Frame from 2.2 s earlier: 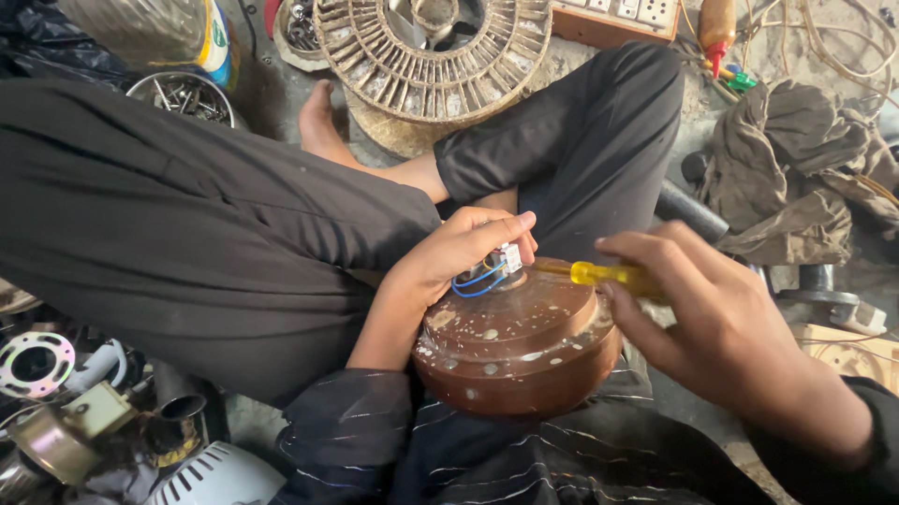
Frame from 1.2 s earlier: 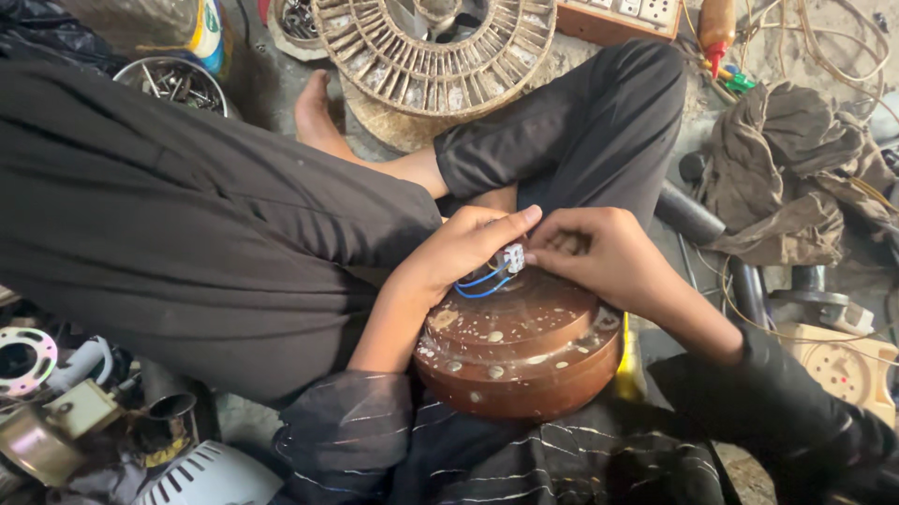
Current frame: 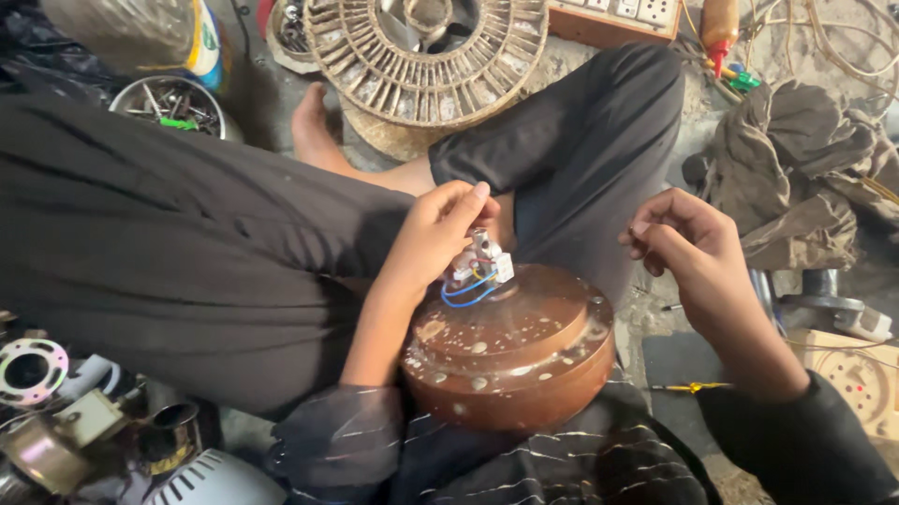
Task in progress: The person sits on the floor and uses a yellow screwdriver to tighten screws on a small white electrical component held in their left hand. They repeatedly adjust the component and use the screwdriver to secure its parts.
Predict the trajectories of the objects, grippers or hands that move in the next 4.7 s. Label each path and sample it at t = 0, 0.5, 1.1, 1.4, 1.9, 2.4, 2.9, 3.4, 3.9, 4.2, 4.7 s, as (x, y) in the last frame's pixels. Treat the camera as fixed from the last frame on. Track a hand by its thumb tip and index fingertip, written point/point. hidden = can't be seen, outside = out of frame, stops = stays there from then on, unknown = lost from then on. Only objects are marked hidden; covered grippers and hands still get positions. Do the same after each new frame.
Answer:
brown ceiling fan motor: (508, 349) (500, 315) (491, 276) (493, 286) (496, 303) (500, 318) (502, 327) stops
small white terminal block: (501, 267) (498, 247) (478, 238) (479, 235) (482, 240) (484, 240) (488, 248) stops
left hand: (485, 190)/(494, 214) (515, 214)/(504, 246) (468, 188)/(486, 236) (455, 170)/(482, 229) (456, 169)/(482, 235) (493, 193)/(503, 208) (489, 189)/(505, 202) (495, 199)/(506, 216) (489, 189)/(510, 215) (490, 189)/(507, 215) (491, 188)/(498, 210)
right hand: (644, 227)/(636, 228) (644, 193)/(634, 191) (573, 168)/(569, 164) (566, 177)/(565, 170) (575, 178)/(577, 168) (547, 241)/(537, 229) (516, 248)/(511, 249) (525, 244)/(517, 246) (521, 243)/(515, 251) (517, 244)/(511, 252) (510, 245)/(500, 249)

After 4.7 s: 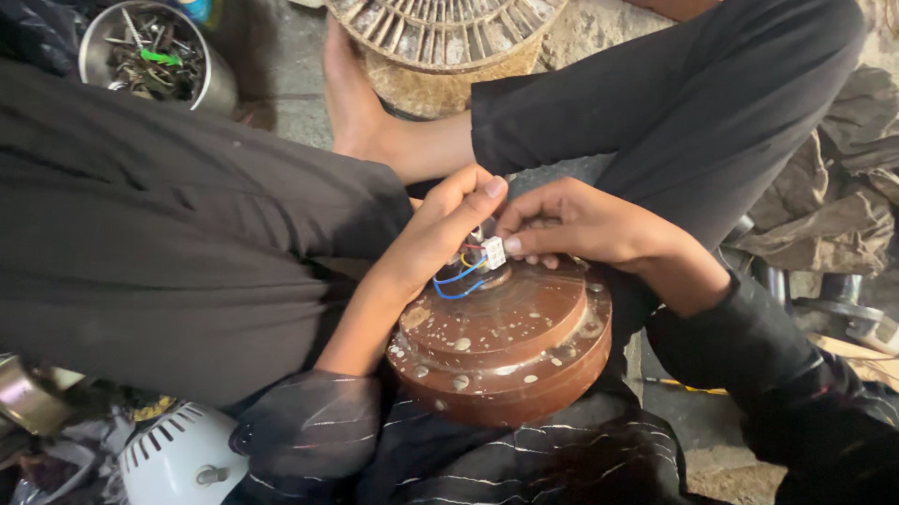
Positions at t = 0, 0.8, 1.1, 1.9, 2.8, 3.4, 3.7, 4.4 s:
brown ceiling fan motor: (500, 339) (493, 348) (478, 345) (475, 329) (463, 340) (479, 335) (473, 335) (455, 338)
small white terminal block: (493, 252) (490, 261) (468, 263) (456, 250) (443, 257) (463, 250) (452, 253) (428, 254)
left hand: (495, 185)/(501, 208) (495, 217)/(508, 242) (475, 226)/(490, 255) (456, 205)/(469, 244) (437, 206)/(486, 203) (397, 157)/(469, 156) (406, 163)/(477, 171) (395, 164)/(455, 239)
right hand: (510, 250)/(499, 251) (518, 264)/(503, 260) (534, 253)/(525, 239) (525, 258)/(519, 240) (501, 143)/(507, 122) (372, 136)/(378, 112) (359, 128)/(364, 113) (557, 163)/(558, 156)

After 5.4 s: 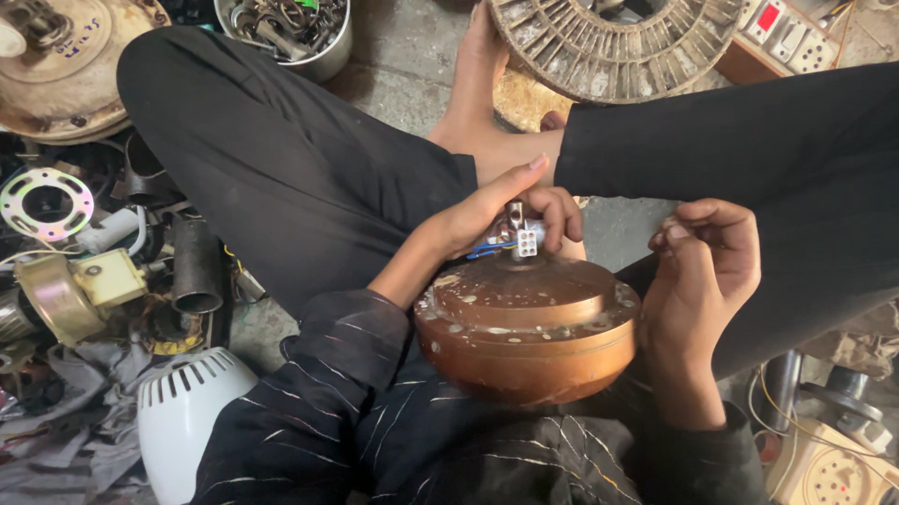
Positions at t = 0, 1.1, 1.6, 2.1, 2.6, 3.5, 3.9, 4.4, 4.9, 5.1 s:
left hand: (542, 158)/(543, 248) (543, 162)/(567, 212) (544, 158)/(581, 214) (543, 164)/(582, 215) (543, 165)/(585, 217) (547, 162)/(588, 208) (551, 163)/(588, 212) (551, 166)/(588, 209) (553, 186)/(579, 191) (555, 179)/(580, 193)
right hand: (676, 232)/(688, 218) (541, 258)/(554, 208) (534, 265)/(518, 228) (545, 265)/(509, 246) (578, 265)/(563, 225) (583, 275)/(537, 252) (566, 276)/(535, 245) (573, 230)/(574, 215) (557, 266)/(547, 245) (550, 264)/(545, 245)

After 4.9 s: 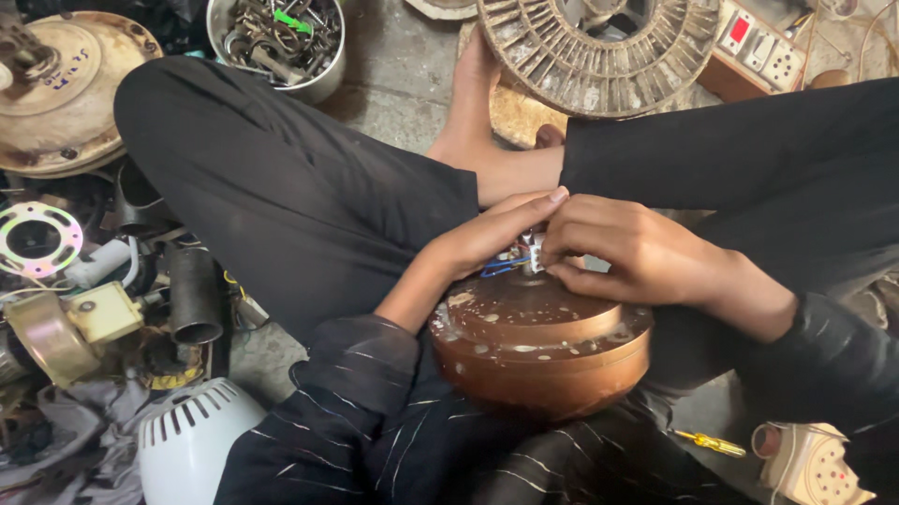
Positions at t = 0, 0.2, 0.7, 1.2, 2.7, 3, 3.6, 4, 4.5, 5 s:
yellow screwdriver: (707, 442) (707, 442) (707, 442) (707, 442) (717, 310) (560, 232) (648, 255) (629, 253) stops
left hand: (548, 196)/(572, 199) (550, 190)/(573, 200) (552, 186)/(577, 210) (627, 249)/(638, 237) (554, 188)/(561, 211) (550, 184)/(560, 209) (553, 192)/(561, 213) stops
right hand: (562, 278)/(551, 258) (555, 276)/(549, 258) (560, 276)/(537, 250) (688, 227)/(719, 210) (772, 344)/(776, 332) (723, 330)/(726, 308) (680, 263)/(667, 236) (661, 262)/(652, 239) stops

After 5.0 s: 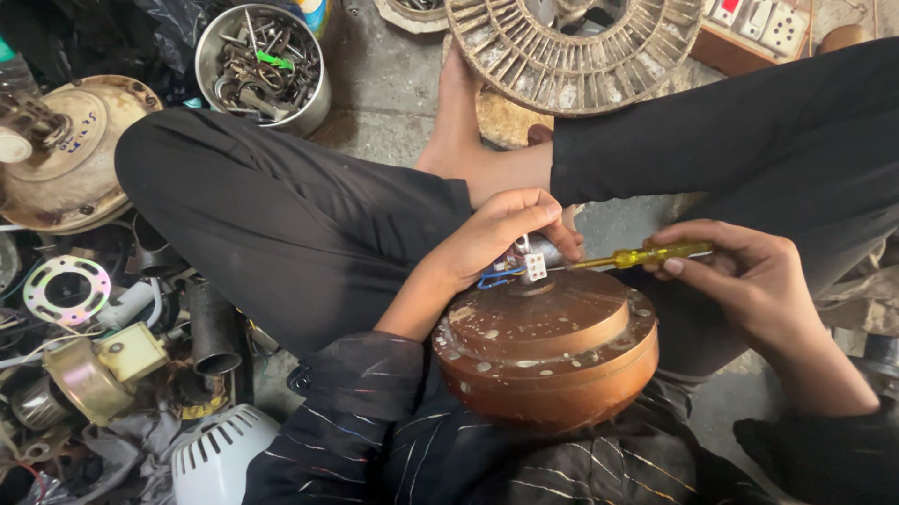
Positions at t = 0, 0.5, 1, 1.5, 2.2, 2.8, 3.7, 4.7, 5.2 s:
yellow screwdriver: (639, 257) (722, 215) (596, 194) (599, 211) (567, 267) (669, 214) (638, 245) (564, 269) (703, 229)
left hand: (550, 208)/(561, 226) (540, 191)/(553, 206) (538, 209)/(547, 208) (533, 203)/(543, 199) (451, 214)/(450, 216) (494, 303)/(501, 277) (512, 300)/(514, 283) (503, 300)/(510, 279) (511, 301)/(505, 281)
right hand: (673, 264)/(660, 239) (762, 224)/(752, 198) (563, 215)/(554, 191) (565, 231)/(561, 217) (569, 293)/(539, 270) (631, 227)/(628, 213) (609, 270)/(604, 257) (567, 291)/(552, 264) (686, 255)/(693, 218)

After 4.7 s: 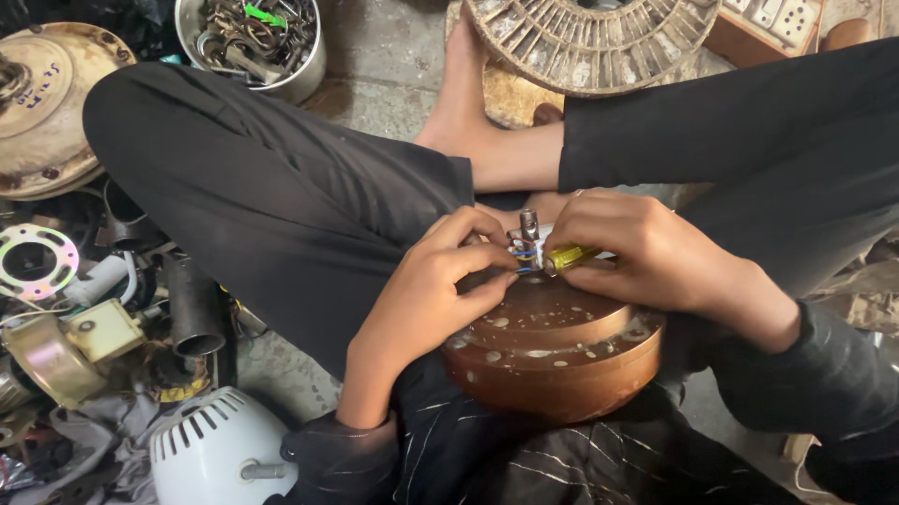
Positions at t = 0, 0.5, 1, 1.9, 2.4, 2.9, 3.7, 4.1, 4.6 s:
yellow screwdriver: (569, 257) (716, 219) (670, 312) (654, 311) (655, 308) (646, 313) (643, 308) (645, 304) (652, 296)
left hand: (506, 287)/(514, 266) (514, 289)/(509, 267) (526, 288)/(537, 221) (519, 292)/(563, 269) stops
right hand: (570, 279)/(558, 251) (696, 245)/(706, 207) (667, 335)/(747, 290) (643, 322)/(696, 299) (644, 321)/(702, 301) (628, 324)/(693, 305) (631, 319)/(693, 298) (623, 311)/(688, 277) (634, 299)/(704, 276)

